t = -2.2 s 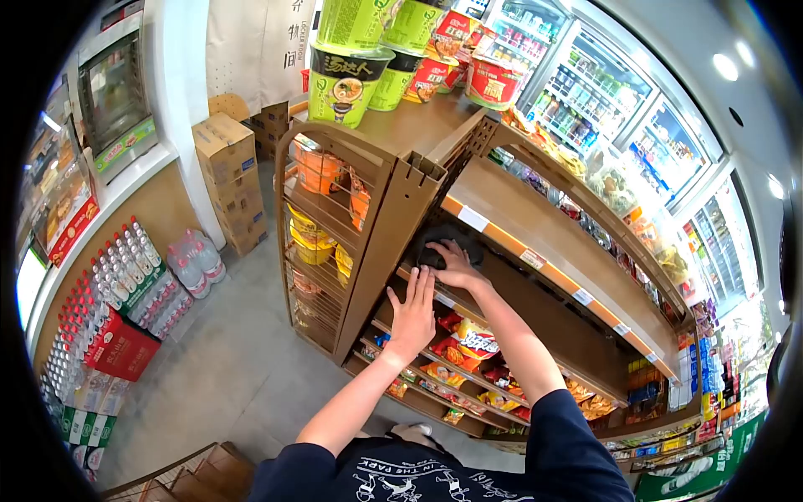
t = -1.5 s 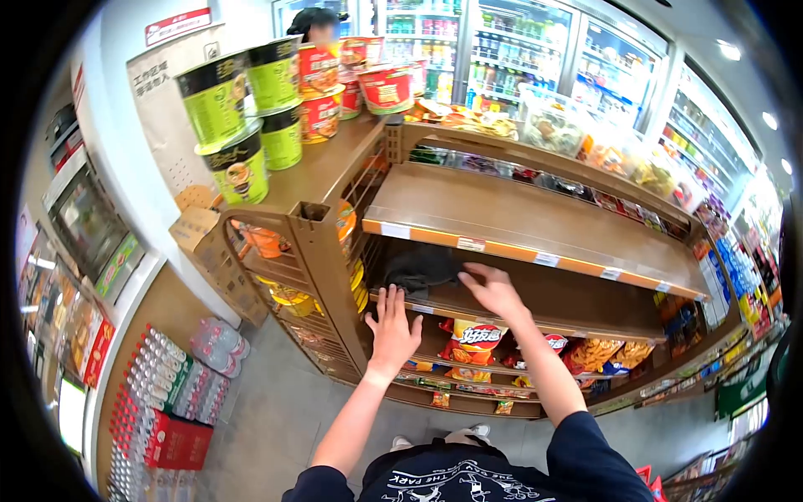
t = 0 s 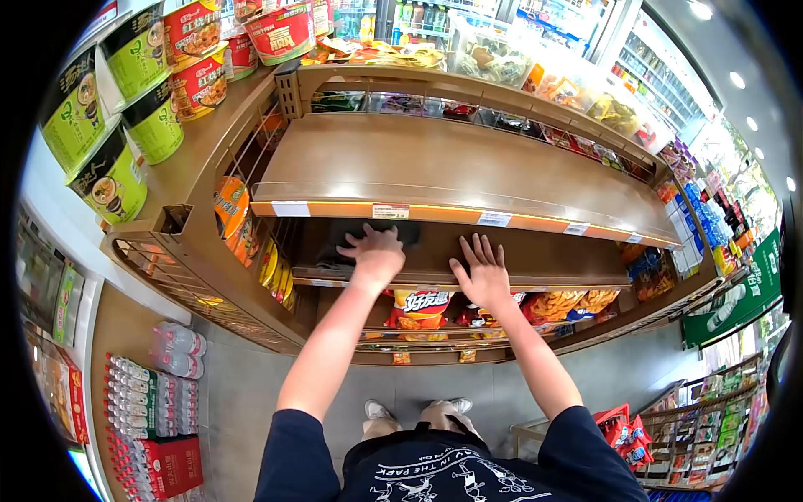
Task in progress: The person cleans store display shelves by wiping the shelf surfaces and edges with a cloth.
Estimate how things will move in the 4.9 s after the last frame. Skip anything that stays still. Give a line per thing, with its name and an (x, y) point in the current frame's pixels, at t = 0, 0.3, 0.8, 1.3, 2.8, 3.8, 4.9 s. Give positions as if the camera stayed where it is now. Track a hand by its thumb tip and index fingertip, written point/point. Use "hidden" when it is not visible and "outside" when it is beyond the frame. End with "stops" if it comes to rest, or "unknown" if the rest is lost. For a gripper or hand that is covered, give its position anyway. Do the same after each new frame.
dark gray cleaning cloth: (364, 242) (374, 229) (411, 244) (379, 244) (449, 249) (499, 238) (554, 253)
left hand: (399, 246)/(392, 230) (417, 219)/(409, 207) (444, 263)/(425, 259) (398, 257)/(392, 244) (484, 273)/(473, 256) (545, 257)/(517, 229) (580, 273)/(576, 256)
right hand: (453, 263)/(465, 237) (452, 262)/(465, 237) (459, 267)/(483, 233) (517, 259)/(539, 239) (543, 269)/(550, 240) (579, 268)/(592, 253) (577, 307)/(602, 281)

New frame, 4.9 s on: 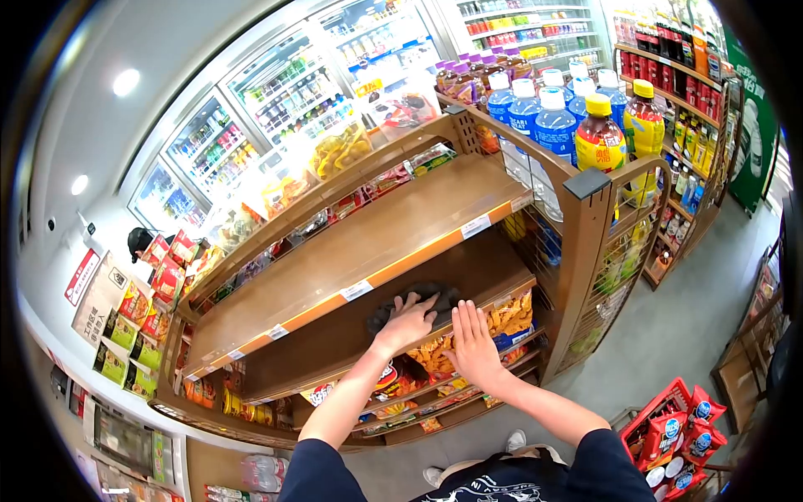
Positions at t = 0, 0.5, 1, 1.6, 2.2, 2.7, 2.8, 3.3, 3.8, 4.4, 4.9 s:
dark gray cleaning cloth: (412, 306) (434, 280) (475, 255) (435, 279) (274, 357) (264, 365) (261, 365) (253, 373) (248, 389) stops
left hand: (434, 315)/(433, 295) (457, 285)/(455, 265) (497, 249)/(488, 230) (415, 261)/(407, 252) (262, 371)/(255, 358) (317, 428)/(313, 421) (316, 434)/(315, 428) (257, 410)/(240, 399) stops
right hand: (445, 353)/(458, 311) (448, 350)/(459, 311) (445, 346)/(456, 310) (444, 342)/(459, 304) (355, 362)/(357, 333) (269, 362)/(274, 351) (257, 365)/(263, 352) (258, 375)/(253, 375) (255, 388)/(245, 393) (253, 394)/(246, 393) (259, 393)/(254, 391)

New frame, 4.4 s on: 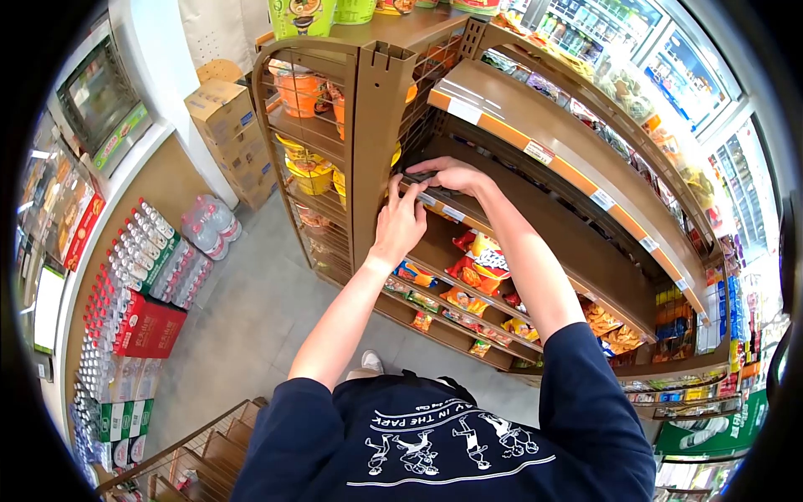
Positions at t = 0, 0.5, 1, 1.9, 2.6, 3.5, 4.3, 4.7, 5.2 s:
dark gray cleaning cloth: (423, 178) (428, 177) (452, 195) (482, 210) (506, 223) (536, 244) (546, 246) (585, 264) (580, 264)
left hand: (421, 205)/(423, 185) (417, 207)/(423, 186) (423, 206)/(424, 182) (444, 223)/(440, 188) (473, 236)/(468, 202) (514, 252)/(503, 217) (522, 260)/(520, 231) (569, 261)/(577, 248) (572, 264)/(570, 263)
right hand: (428, 186)/(407, 171) (442, 194)/(424, 181) (463, 200)/(446, 193) (488, 214)/(475, 208) (513, 228)/(500, 220) (543, 248)/(531, 243) (554, 254)/(542, 247) (597, 303)/(606, 291) (594, 309)/(606, 295)

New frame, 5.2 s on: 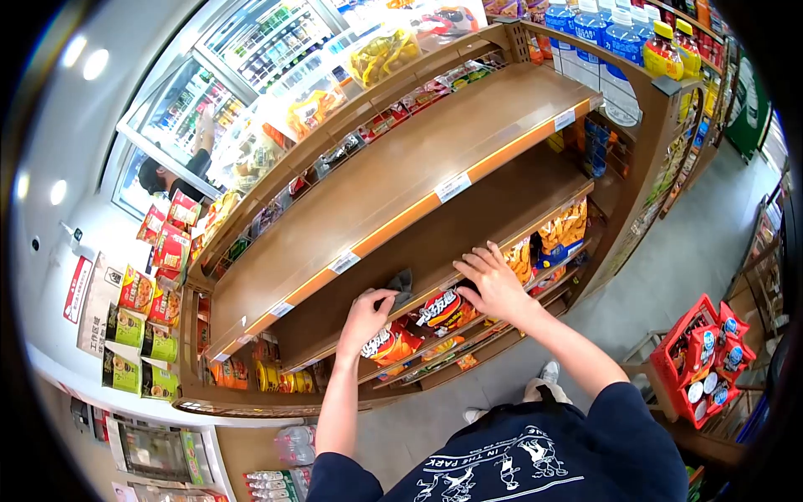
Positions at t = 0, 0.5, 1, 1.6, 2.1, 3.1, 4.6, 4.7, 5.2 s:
dark gray cleaning cloth: (397, 289) (433, 268) (450, 257) (497, 226) (550, 195) (575, 184) (347, 423) (337, 428) (311, 402)
left hand: (391, 298)/(395, 293) (430, 277)/(430, 274) (446, 268)/(447, 266) (492, 239)/(490, 235) (546, 202)/(543, 200) (566, 186)/(564, 184) (335, 424)/(338, 416) (326, 425)/(323, 421) (316, 401)/(302, 394)
right hand: (461, 290)/(459, 263) (474, 288)/(470, 252) (519, 254)/(519, 220) (562, 222)/(568, 188) (565, 226)/(567, 191) (564, 234)/(573, 188) (337, 311)/(337, 299) (309, 333)/(310, 320) (291, 364)/(303, 343)

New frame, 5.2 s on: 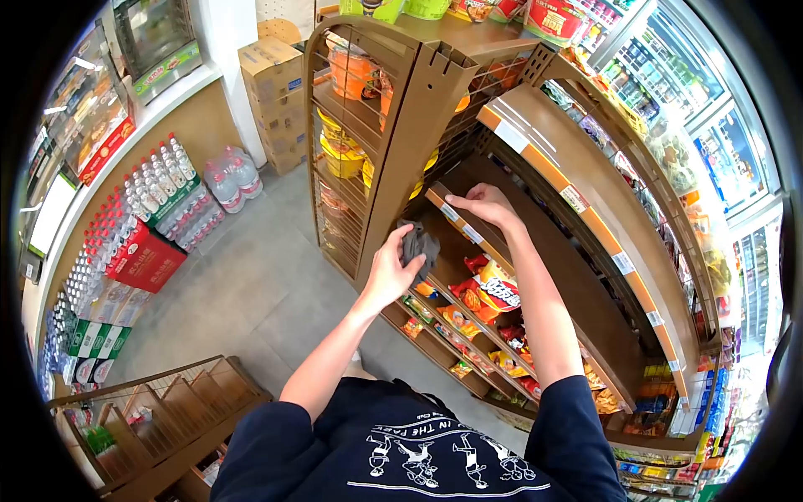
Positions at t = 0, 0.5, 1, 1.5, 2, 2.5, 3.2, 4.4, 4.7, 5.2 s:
dark gray cleaning cloth: (419, 250) (434, 213) (431, 210) (453, 232) (454, 233) (474, 252) (479, 258) (522, 299) (521, 299) (544, 326)
left hand: (425, 257)/(415, 228) (433, 215)/(428, 196) (433, 218)/(431, 199) (455, 236)/(451, 221) (457, 238)/(454, 223) (477, 259)/(477, 243) (486, 263)/(483, 247) (526, 299)/(523, 289) (527, 299)/(523, 290) (551, 322)/(546, 313)
right hand: (448, 200)/(468, 203) (444, 202)/(470, 208) (444, 202)/(470, 208) (443, 201)/(467, 207) (467, 225)/(484, 219) (465, 225)/(482, 220) (530, 263)/(536, 260) (523, 283)/(533, 277) (542, 283)/(539, 280) (586, 347)/(585, 346)

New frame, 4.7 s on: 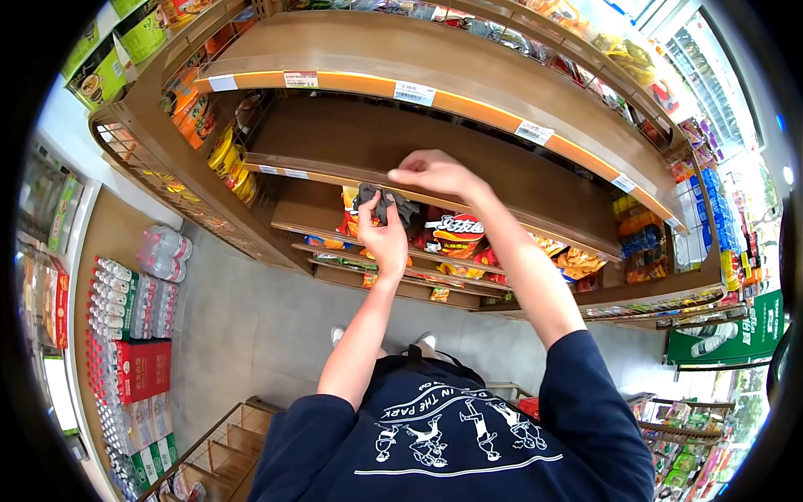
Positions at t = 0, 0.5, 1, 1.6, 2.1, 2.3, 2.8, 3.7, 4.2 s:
dark gray cleaning cloth: (384, 205) (432, 217) (468, 226) (507, 236) (517, 242) (513, 253) (535, 298) (534, 249) (534, 244)
left hand: (390, 200)/(381, 195) (436, 209)/(426, 203) (468, 216)/(460, 213) (511, 228)/(504, 227) (519, 230)/(513, 230) (517, 239)/(507, 234) (527, 290)/(527, 274) (502, 226)/(518, 197) (513, 229)/(520, 198)
right hand: (391, 176)/(403, 174) (501, 215)/(510, 213) (498, 218)/(508, 212) (493, 216)/(506, 211) (496, 215)/(504, 210) (520, 202)/(517, 204) (535, 309)/(546, 276) (539, 235)/(543, 239) (539, 233)/(545, 237)

